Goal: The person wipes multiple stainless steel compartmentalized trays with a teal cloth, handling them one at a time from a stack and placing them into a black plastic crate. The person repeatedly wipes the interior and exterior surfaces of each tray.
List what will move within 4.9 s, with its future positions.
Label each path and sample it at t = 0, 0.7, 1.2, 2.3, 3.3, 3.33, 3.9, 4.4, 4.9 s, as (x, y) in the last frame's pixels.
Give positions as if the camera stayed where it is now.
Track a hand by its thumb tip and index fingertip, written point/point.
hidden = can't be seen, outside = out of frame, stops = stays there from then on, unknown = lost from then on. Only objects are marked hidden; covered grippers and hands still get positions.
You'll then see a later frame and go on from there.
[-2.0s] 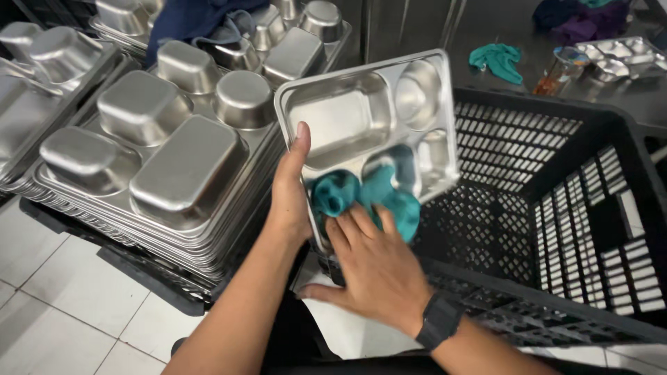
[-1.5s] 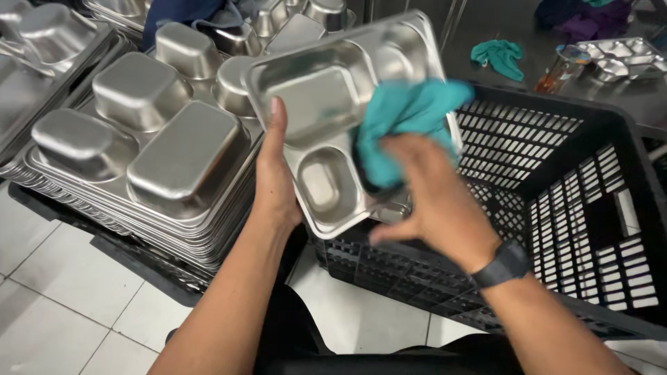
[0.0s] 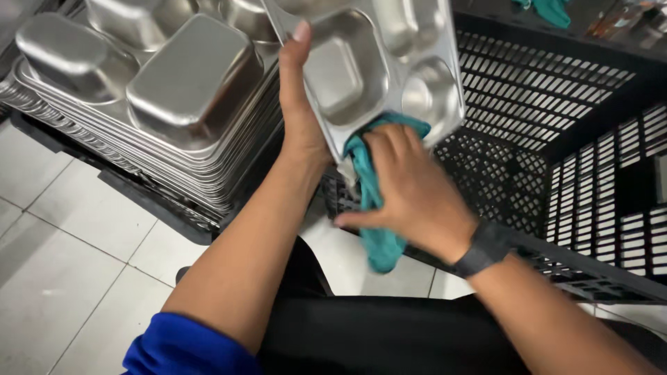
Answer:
stainless steel compartment tray: (375, 68) (364, 66) (352, 86) (422, 140) (422, 132) (425, 133) (442, 135) (425, 152) (418, 86)
teal cloth: (375, 187) (439, 142) (548, 121) (530, 94) (547, 111) (548, 112) (443, 51) (415, 66) (492, 84)
left hand: (296, 37)/(351, 34) (286, 45)/(341, 41) (266, 58)/(319, 58) (405, 67)/(394, 85) (360, 63)/(361, 63) (364, 62)/(364, 58) (388, 90)/(391, 54) (384, 112)/(393, 71) (352, 87)/(300, 39)
right hand: (333, 220)/(368, 142) (409, 190)/(416, 124) outside/(572, 65) (529, 60)/(538, 43) (531, 81)/(534, 76) (528, 76)/(535, 67) (435, 69)/(452, 72) (420, 107)/(432, 97) (484, 117)/(488, 87)

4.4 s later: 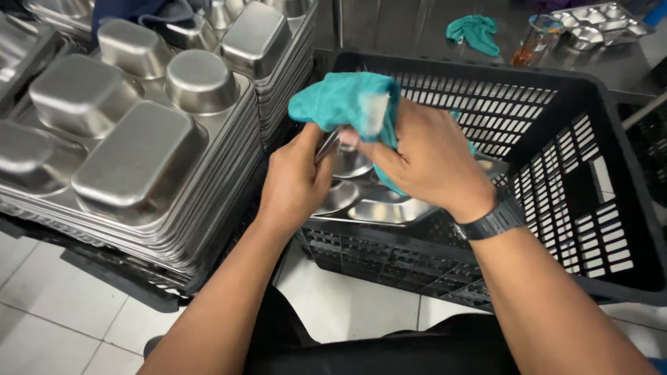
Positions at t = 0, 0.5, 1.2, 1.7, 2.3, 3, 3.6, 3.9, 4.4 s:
stainless steel compartment tray: (375, 185) (361, 128) (340, 159) (341, 165) (363, 162) (352, 148) (369, 170) (331, 123) (318, 85)
teal cloth: (352, 112) (425, 118) (425, 153) (359, 197) (343, 136) (442, 125) (476, 127) (437, 133) (358, 168)
left hand: (332, 154)/(334, 119) (302, 136)/(252, 100) (272, 126)/(305, 126) (269, 127)/(301, 131) (314, 138)/(345, 145) (280, 110)/(310, 128) (298, 111)/(327, 140) (230, 82)/(267, 83) (206, 100)/(245, 81)
right hand: (361, 147)/(374, 135) (425, 146)/(422, 121) (404, 136)/(416, 115) (375, 179)/(377, 157) (333, 102)/(344, 71) (420, 107)/(442, 73) (494, 68)/(483, 72) (474, 118)/(466, 117) (390, 180)/(377, 165)

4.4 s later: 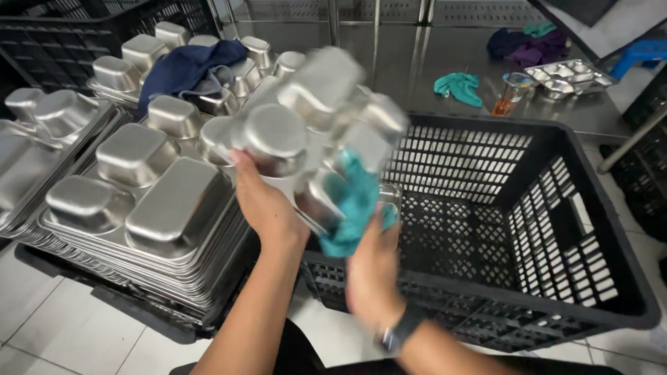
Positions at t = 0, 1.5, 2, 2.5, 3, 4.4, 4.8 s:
stainless steel compartment tray: (318, 141) (417, 125) (381, 150) (377, 176) (367, 203) (395, 225) (386, 209)
teal cloth: (354, 205) (469, 186) (490, 223) (427, 226) (398, 241) (449, 276) (440, 243)
left hand: (232, 156)/(261, 140) (365, 179)/(337, 147) (316, 128)/(312, 122) (336, 207)/(335, 187) (328, 221)/(330, 210) (339, 218)/(339, 205) (339, 216)/(339, 202)
right hand: (381, 213)/(371, 202) (491, 136)/(482, 142) (457, 191)/(463, 180) (434, 199)/(435, 205) (403, 224)/(393, 226) (429, 251)/(432, 252) (429, 224)/(447, 230)

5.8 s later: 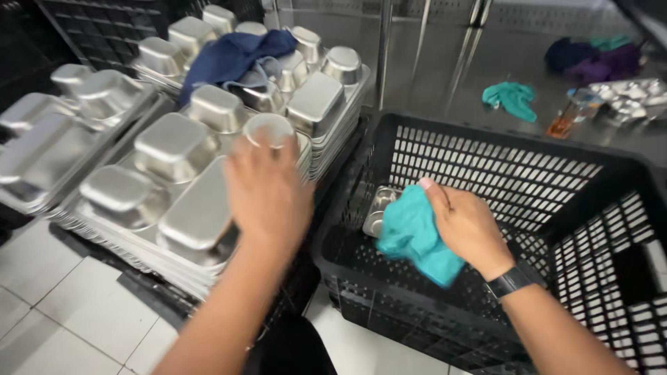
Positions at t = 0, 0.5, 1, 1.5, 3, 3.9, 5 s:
teal cloth: (417, 234) (402, 258) (392, 240) (372, 230) (456, 170) (461, 171) (457, 166)
stainless steel compartment tray: (188, 172) (204, 158) (197, 142) (205, 151) (374, 169) (350, 140) (351, 145)
left hand: (307, 185)/(292, 144) (278, 202)/(224, 143) (236, 130)/(195, 97) (265, 213)/(226, 144) (321, 226)/(350, 208) (301, 167)/(337, 159) (299, 150)/(312, 160)
right hand: (426, 184)/(436, 212) (390, 243)/(394, 241) (394, 226)/(398, 223) (377, 210)/(378, 205) (458, 155)/(487, 131) (460, 172)/(477, 150) (450, 169)/(466, 153)

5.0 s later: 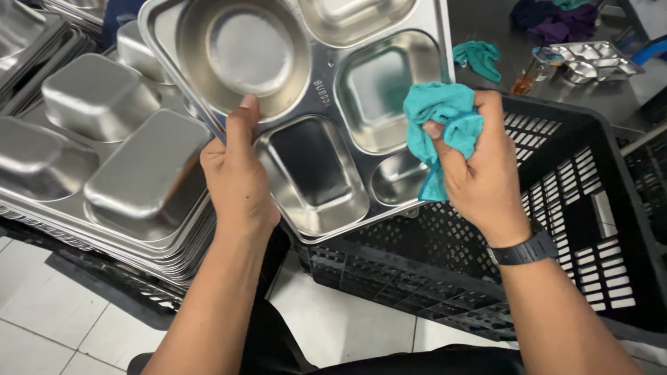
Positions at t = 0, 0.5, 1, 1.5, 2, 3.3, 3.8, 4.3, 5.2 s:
teal cloth: (441, 125) (496, 139) (384, 203) (477, 154) (508, 142) (452, 165) (348, 169) (494, 132) (358, 169)
stainless steel compartment tray: (313, 99) (337, 94) (339, 73) (397, 56) (431, 87) (337, 77) (324, 32) (328, 55) (324, 32)
left hand: (245, 104)/(264, 117) (273, 97)/(297, 134) (287, 106)/(315, 115) (322, 139)/(345, 128) (413, 259)/(417, 219) (296, 107)/(304, 104) (281, 103)/(288, 88) (284, 99)/(284, 89) (275, 88)/(273, 66)
right hand: (433, 128)/(452, 109) (503, 136)/(507, 126) (390, 198)/(390, 180) (479, 134)/(470, 137) (501, 131)/(494, 129) (444, 149)/(429, 146) (361, 199)/(367, 149) (463, 150)/(470, 142) (374, 193)/(353, 156)

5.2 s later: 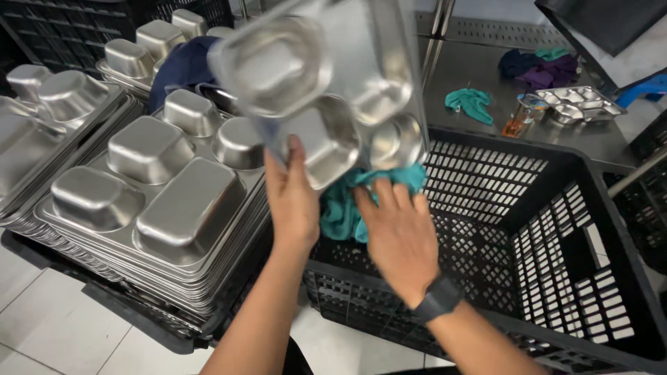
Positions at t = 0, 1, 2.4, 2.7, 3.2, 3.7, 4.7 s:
teal cloth: (360, 203) (378, 284) (382, 154) (373, 189) (354, 210) (355, 228) (431, 160)
stainless steel compartment tray: (328, 99) (310, 97) (401, 169) (417, 173) (389, 176) (393, 188) (398, 190)
left hand: (291, 142)/(289, 124) (276, 143)/(277, 131) (335, 165)/(353, 154) (340, 173)/(360, 162) (328, 171)/(341, 163) (332, 180)/(345, 173) (345, 193)/(345, 168)
right hand: (375, 224)/(355, 192) (384, 255)/(380, 253) (369, 209)/(363, 183) (370, 177)/(372, 169) (349, 241)/(351, 209) (350, 190)/(343, 194) (436, 162)/(450, 143)

